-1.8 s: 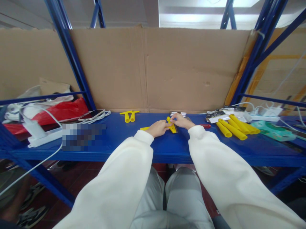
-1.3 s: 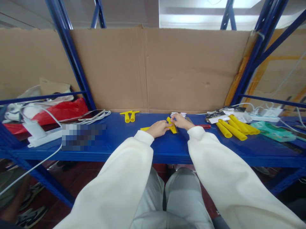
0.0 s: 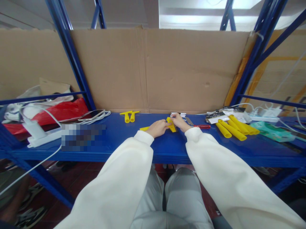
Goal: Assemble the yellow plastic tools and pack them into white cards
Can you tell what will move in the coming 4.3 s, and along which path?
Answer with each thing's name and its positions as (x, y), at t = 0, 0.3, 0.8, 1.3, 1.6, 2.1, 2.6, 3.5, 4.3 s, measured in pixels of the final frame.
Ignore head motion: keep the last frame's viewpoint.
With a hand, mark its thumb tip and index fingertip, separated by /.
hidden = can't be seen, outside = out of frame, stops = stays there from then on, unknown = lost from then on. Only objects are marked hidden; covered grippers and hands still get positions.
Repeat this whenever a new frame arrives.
left hand: (168, 127)/(171, 126) (165, 125)/(167, 123) (163, 127)/(166, 120) (160, 121)/(164, 116) (159, 124)/(162, 120) stops
right hand: (171, 118)/(170, 116) (170, 122)/(168, 121) (168, 125)/(166, 123) (186, 118)/(183, 117) (187, 123)/(182, 121) (184, 122)/(181, 123) (181, 122)/(177, 122) (184, 123)/(181, 123) (182, 121)/(180, 121)

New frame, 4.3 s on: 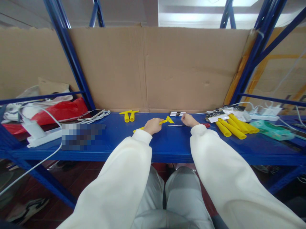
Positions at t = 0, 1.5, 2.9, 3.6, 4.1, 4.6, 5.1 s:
yellow T-shaped plastic scraper: (163, 121) (161, 120) (161, 120) (158, 120) (155, 119) (153, 120) (152, 120)
left hand: (160, 125)/(164, 121) (166, 120)/(165, 118) (166, 121)/(165, 119) (163, 120)/(161, 118) (160, 123)/(158, 120) (156, 124)/(155, 121) (156, 123)/(154, 120)
right hand: (182, 120)/(180, 120) (167, 117)/(169, 118) (168, 118)/(169, 115) (175, 119)/(176, 116) unknown

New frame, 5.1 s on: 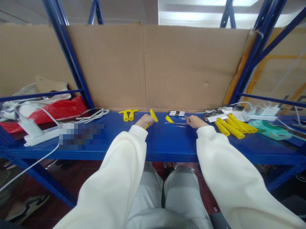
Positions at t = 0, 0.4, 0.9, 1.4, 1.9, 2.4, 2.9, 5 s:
red-handled screwdriver: (188, 125) (188, 124) (185, 124) (183, 123) (182, 122) (182, 123) stops
right hand: (189, 123)/(186, 125) (187, 126)/(187, 124) (186, 127)/(185, 126) (183, 125)/(183, 125) (182, 125)/(182, 125) (183, 126)/(182, 124) (182, 124)/(182, 127) (179, 127)/(181, 124)

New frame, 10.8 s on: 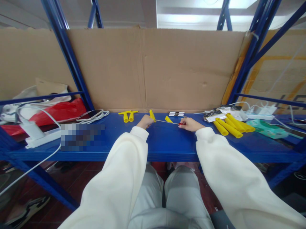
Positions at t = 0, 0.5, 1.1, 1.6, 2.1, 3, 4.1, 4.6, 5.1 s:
yellow T-shaped plastic scraper: (151, 118) (152, 118) (152, 118) (152, 118) (152, 118) (155, 123) (161, 120) (163, 122) (163, 123)
red-handled screwdriver: (179, 124) (179, 124) (179, 124) (179, 125) (181, 126) (180, 128) (187, 127) stops
left hand: (155, 122)/(155, 122) (156, 122)/(155, 122) (154, 122)/(155, 122) (155, 122)/(155, 122) (154, 122)/(155, 123) (155, 125)/(157, 121) (160, 122)/(165, 118) (163, 123)/(167, 120) (164, 124)/(167, 120)
right hand: (178, 126)/(180, 127) (179, 127)/(181, 126) (179, 128)/(181, 126) (178, 128)/(181, 127) (180, 128)/(182, 127) (178, 129)/(179, 128) (189, 119)/(184, 117) (184, 120)/(180, 120) (184, 120)/(180, 121)

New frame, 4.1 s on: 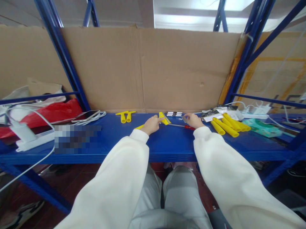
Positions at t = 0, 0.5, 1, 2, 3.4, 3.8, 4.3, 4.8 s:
left hand: (158, 122)/(163, 118) (161, 124)/(165, 120) (162, 124)/(165, 120) (162, 124)/(165, 121) (160, 121)/(165, 118) (159, 124)/(169, 118) (159, 123)/(167, 117) (159, 121)/(155, 111)
right hand: (187, 119)/(182, 117) (182, 120)/(178, 120) (182, 120)/(178, 121) (168, 121)/(168, 122) (166, 120)/(166, 119) (168, 118)/(169, 116) (175, 116)/(171, 115) (184, 122)/(179, 119)

